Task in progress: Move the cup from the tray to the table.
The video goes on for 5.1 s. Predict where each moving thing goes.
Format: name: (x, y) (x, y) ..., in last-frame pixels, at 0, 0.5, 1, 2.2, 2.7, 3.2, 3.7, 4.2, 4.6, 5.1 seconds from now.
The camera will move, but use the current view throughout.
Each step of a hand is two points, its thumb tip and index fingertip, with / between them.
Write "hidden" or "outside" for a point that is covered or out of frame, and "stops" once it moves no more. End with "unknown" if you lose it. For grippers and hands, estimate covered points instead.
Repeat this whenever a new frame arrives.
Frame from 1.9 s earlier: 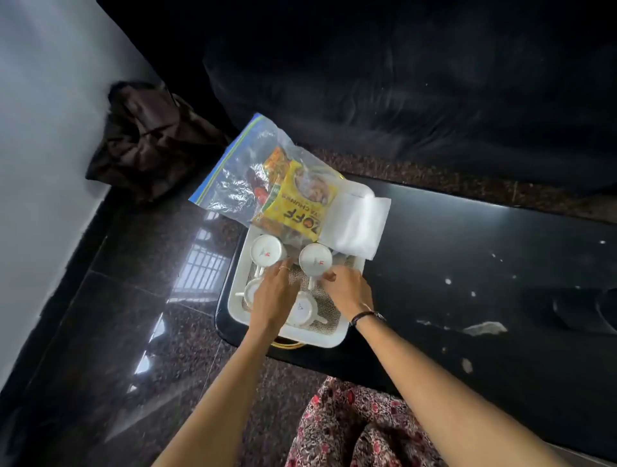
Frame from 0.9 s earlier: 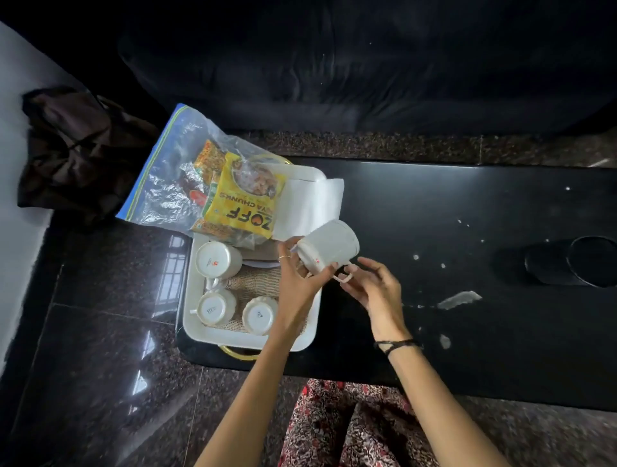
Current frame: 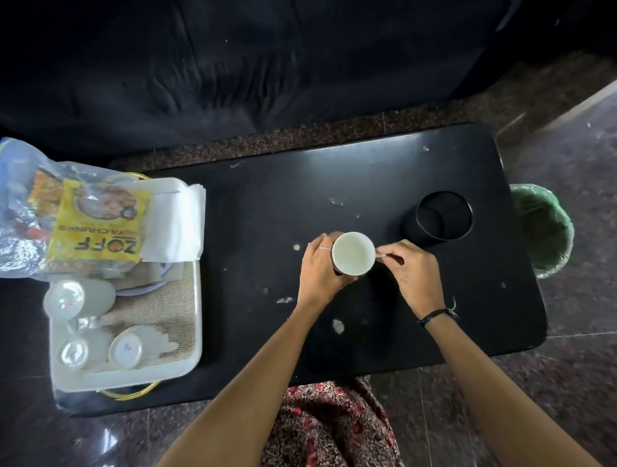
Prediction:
white mug: (79, 299) (79, 299) (79, 299) (85, 297) (172, 258) (264, 266) (272, 263) (269, 265) (267, 263) (263, 263)
left hand: (360, 276)/(342, 236) (360, 275)/(342, 232) (285, 277)/(289, 264) (101, 303)/(62, 278) (173, 287)/(174, 257) (257, 295)/(246, 251) (270, 285)/(252, 260) (267, 284)/(252, 256) (265, 285)/(248, 255) (210, 300)/(206, 288)
right hand: (380, 256)/(375, 251) (381, 254)/(375, 248) (293, 275)/(285, 268) (89, 273)/(93, 287) (168, 242)/(163, 253) (254, 296)/(271, 240) (274, 288)/(274, 241) (274, 285)/(274, 243) (274, 286)/(274, 238) (208, 297)/(213, 273)

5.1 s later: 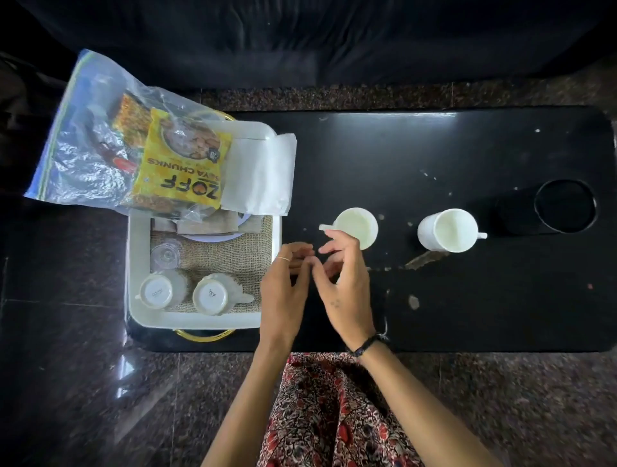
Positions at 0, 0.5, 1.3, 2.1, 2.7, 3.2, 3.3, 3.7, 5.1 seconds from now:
small patterned white teacup: (217, 294) (224, 294) (282, 288) (447, 286) stops
small floral white teacup: (163, 289) (163, 289) (163, 289) (163, 289) (163, 289) (163, 289) (163, 289) (157, 290) (326, 293)
left hand: (311, 259)/(313, 247) (224, 265)/(206, 273) (296, 295)/(272, 258) (468, 302)/(458, 259) (458, 305)/(429, 253) (406, 308)/(402, 291) (372, 303)/(376, 295) (176, 271)/(183, 264) (306, 304)/(295, 294)
right hand: (313, 256)/(323, 232) (239, 282)/(254, 291) (309, 271)/(307, 263) (472, 287)/(469, 281) (477, 290)/(470, 284) (418, 301)/(413, 293) (374, 300)/(371, 290) (223, 286)/(221, 283) (324, 323)/(333, 274)

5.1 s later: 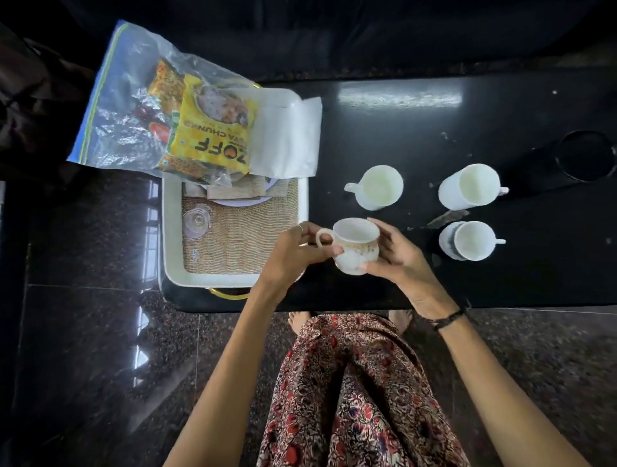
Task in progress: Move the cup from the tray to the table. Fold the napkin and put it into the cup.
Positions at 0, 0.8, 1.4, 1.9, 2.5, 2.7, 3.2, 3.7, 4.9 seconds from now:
small floral white teacup: (355, 245) (384, 250) (381, 249) stops
white paper napkin: (286, 140) (286, 140) (286, 140) (286, 140) (286, 140) (286, 140) (293, 132) (360, 166) (422, 196)
left hand: (339, 252)/(328, 242) (371, 260)/(364, 256) (363, 259)/(354, 255) (358, 269)/(357, 246) (309, 167)/(313, 167) (281, 150)/(275, 138) (277, 134)/(270, 132) (333, 150)/(345, 157) (408, 198)/(377, 143)
right hand: (357, 268)/(363, 223) (391, 265)/(394, 229) (390, 267)/(390, 229) (406, 262)/(390, 226) (315, 156)/(314, 141) (308, 137)/(324, 122) (296, 122)/(304, 125) (385, 156)/(378, 151) (450, 198)/(472, 157)

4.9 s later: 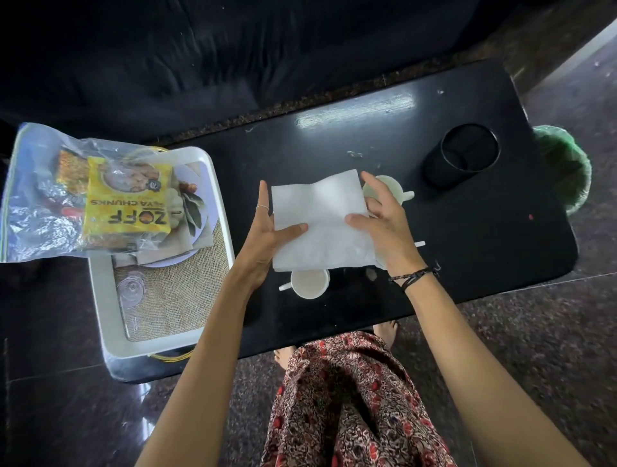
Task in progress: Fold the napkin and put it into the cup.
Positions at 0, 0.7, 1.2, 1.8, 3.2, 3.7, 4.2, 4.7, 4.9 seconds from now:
white paper napkin: (321, 221) (324, 224) (315, 210) (323, 209) (321, 221) (368, 198) (438, 155) (489, 113) (495, 103)
left hand: (307, 227)/(271, 181) (303, 230)/(286, 186) (311, 241)/(283, 180) (335, 247)/(294, 172) (324, 205)/(330, 207) (358, 204)/(346, 180) (426, 183)/(422, 127) (461, 166)/(492, 71) (460, 151)/(513, 70)
right hand: (345, 218)/(357, 176) (353, 219)/(360, 192) (347, 228)/(320, 214) (315, 221)/(322, 251) (330, 231)/(346, 256) (372, 214)/(393, 203) (453, 166)/(461, 146) (490, 146)/(514, 83) (494, 134)/(541, 67)

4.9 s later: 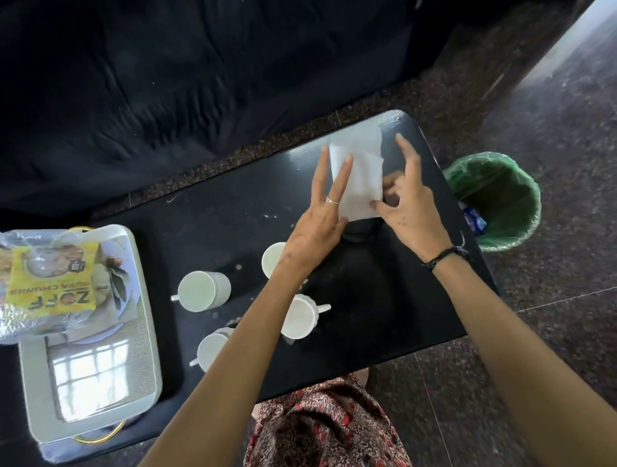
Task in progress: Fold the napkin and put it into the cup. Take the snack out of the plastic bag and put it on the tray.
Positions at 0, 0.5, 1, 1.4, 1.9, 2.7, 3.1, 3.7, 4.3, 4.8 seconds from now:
white paper napkin: (357, 175) (365, 186) (361, 214) (360, 209) (367, 209) (359, 203) stops
clear zip bag of snacks: (44, 284) (44, 284) (44, 284) (44, 284) (44, 284) (44, 284) (44, 284) (53, 273) (67, 257) (142, 273)
brown and orange snack mixture packet: outside outside outside outside outside outside outside hidden hidden (59, 289)
left hand: (341, 218)/(351, 152) (351, 219)/(333, 149) (349, 218)/(339, 211) (347, 220)/(341, 217) (351, 216)/(344, 214) (315, 254)/(314, 242) (140, 305)/(134, 282) (1, 258)/outside (1, 262)/outside outside
right hand: (369, 201)/(397, 136) (371, 209)/(389, 149) (366, 215)/(373, 173) (366, 211)/(370, 168) (369, 212)/(377, 168) (330, 253)/(334, 231) (154, 302)/(149, 267) (33, 257)/(29, 228) (13, 254)/(25, 247) (90, 275)/(100, 265)

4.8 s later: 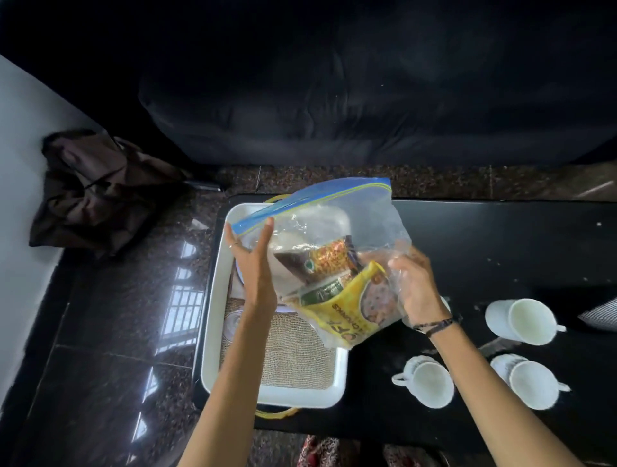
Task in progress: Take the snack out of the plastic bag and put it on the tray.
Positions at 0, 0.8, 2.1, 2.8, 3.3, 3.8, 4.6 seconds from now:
clear zip bag of snacks: (326, 260) (382, 261) (385, 237) (386, 271) (381, 284) (366, 296) (355, 321)
brown and orange snack mixture packet: (321, 261) (427, 290) (386, 238) (399, 271) (379, 287) (390, 253) (292, 241)
left hand: (275, 222)/(232, 220) (327, 200)/(329, 205) (310, 271)/(333, 258) unknown
right hand: (382, 265)/(364, 253) (450, 312)/(507, 249) (519, 253)/(607, 227) (476, 237)/(451, 230) (403, 262)/(392, 260) (391, 245)/(401, 246) (280, 235)/(320, 220)

